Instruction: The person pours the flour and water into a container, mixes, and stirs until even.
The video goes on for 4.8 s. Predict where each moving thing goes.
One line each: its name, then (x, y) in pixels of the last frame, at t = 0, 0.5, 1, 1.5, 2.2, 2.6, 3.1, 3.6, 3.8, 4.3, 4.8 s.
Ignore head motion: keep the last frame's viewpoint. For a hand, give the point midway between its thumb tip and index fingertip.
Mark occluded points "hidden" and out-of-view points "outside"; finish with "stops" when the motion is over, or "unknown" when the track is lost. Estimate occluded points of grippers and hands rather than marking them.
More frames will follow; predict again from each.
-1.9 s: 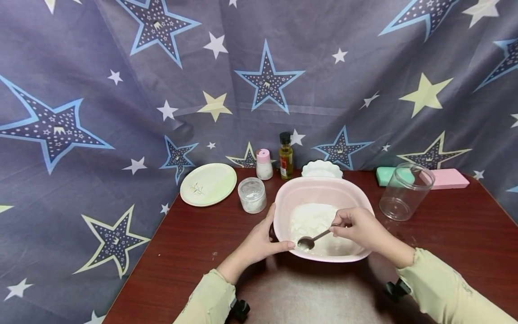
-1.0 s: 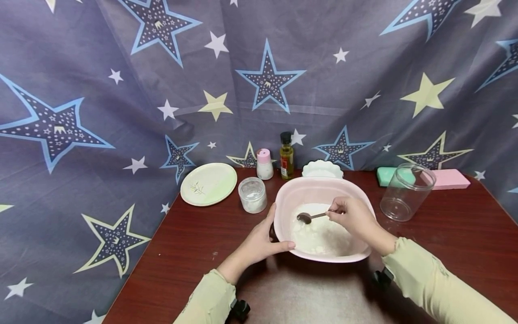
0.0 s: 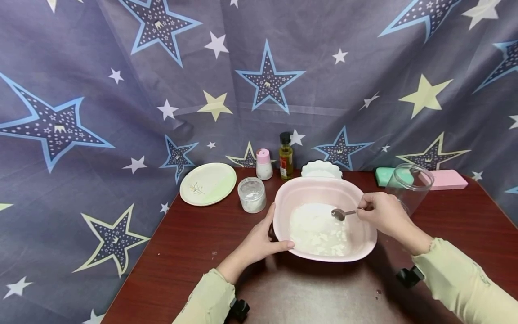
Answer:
brown wooden spoon: (348, 213) (355, 229) (337, 240) (316, 237) (316, 215) (331, 209) (351, 215) (355, 230) (350, 236) (334, 239) (315, 234)
right hand: (353, 211) (363, 222) (348, 231) (329, 230) (326, 215) (340, 210) (358, 215) (365, 227) (362, 231) (345, 234) (328, 231)

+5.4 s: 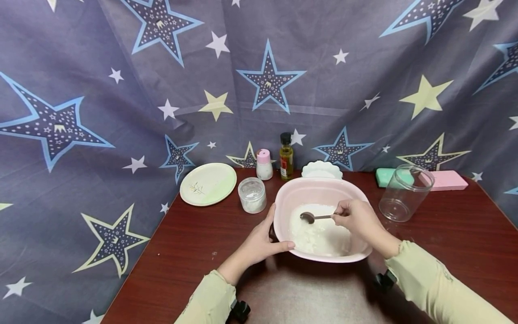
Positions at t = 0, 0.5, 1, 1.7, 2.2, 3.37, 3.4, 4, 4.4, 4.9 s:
brown wooden spoon: (318, 218) (330, 210) (343, 213) (355, 228) (345, 242) (312, 229) (313, 229) (325, 212) (341, 212) (352, 219)
right hand: (330, 219) (340, 212) (352, 214) (365, 223) (356, 234) (326, 228) (326, 228) (336, 214) (349, 214) (360, 218)

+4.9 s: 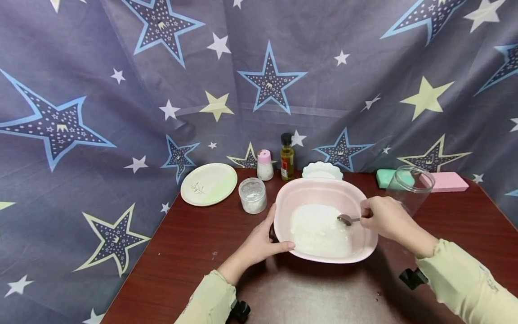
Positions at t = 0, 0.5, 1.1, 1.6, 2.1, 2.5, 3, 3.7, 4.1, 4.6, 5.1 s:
brown wooden spoon: (352, 220) (347, 235) (327, 241) (316, 231) (310, 221) (318, 213) (334, 210) (356, 219) (357, 233) (340, 243) (328, 225)
right hand: (360, 219) (356, 231) (342, 234) (331, 228) (324, 221) (329, 216) (344, 211) (364, 215) (364, 226) (351, 234) (340, 226)

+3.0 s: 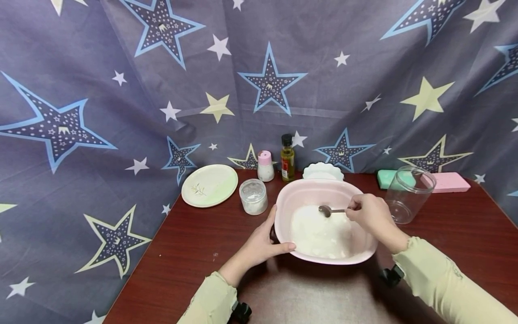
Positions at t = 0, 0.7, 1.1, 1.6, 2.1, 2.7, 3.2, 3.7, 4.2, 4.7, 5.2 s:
brown wooden spoon: (335, 211) (357, 219) (358, 234) (341, 244) (329, 226) (345, 214) (351, 229) (328, 240) (311, 231) (321, 215) (340, 213)
right hand: (344, 212) (365, 216) (365, 227) (352, 235) (341, 227) (354, 217) (360, 228) (342, 237) (325, 231) (332, 218) (350, 215)

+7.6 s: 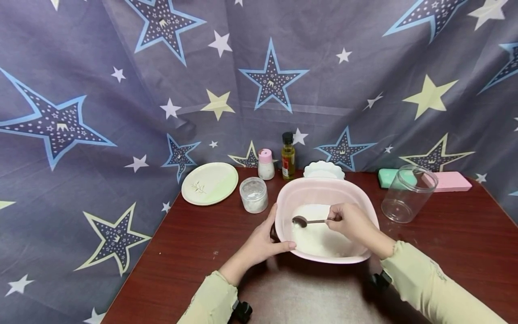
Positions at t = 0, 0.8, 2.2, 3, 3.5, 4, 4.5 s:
brown wooden spoon: (311, 221) (338, 213) (327, 242) (312, 220) (326, 211) (347, 215) (354, 234)
right hand: (324, 224) (348, 217) (343, 237) (326, 223) (336, 216) (356, 218) (366, 233)

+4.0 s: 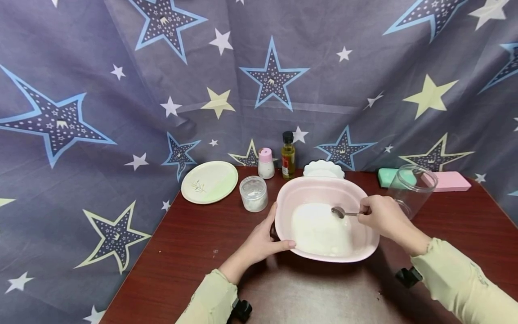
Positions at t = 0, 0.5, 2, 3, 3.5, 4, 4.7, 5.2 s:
brown wooden spoon: (347, 213) (354, 233) (311, 220) (341, 216) (354, 230) (354, 243) (324, 239) (322, 223)
right hand: (356, 217) (367, 231) (325, 221) (352, 217) (367, 229) (367, 238) (341, 235) (336, 224)

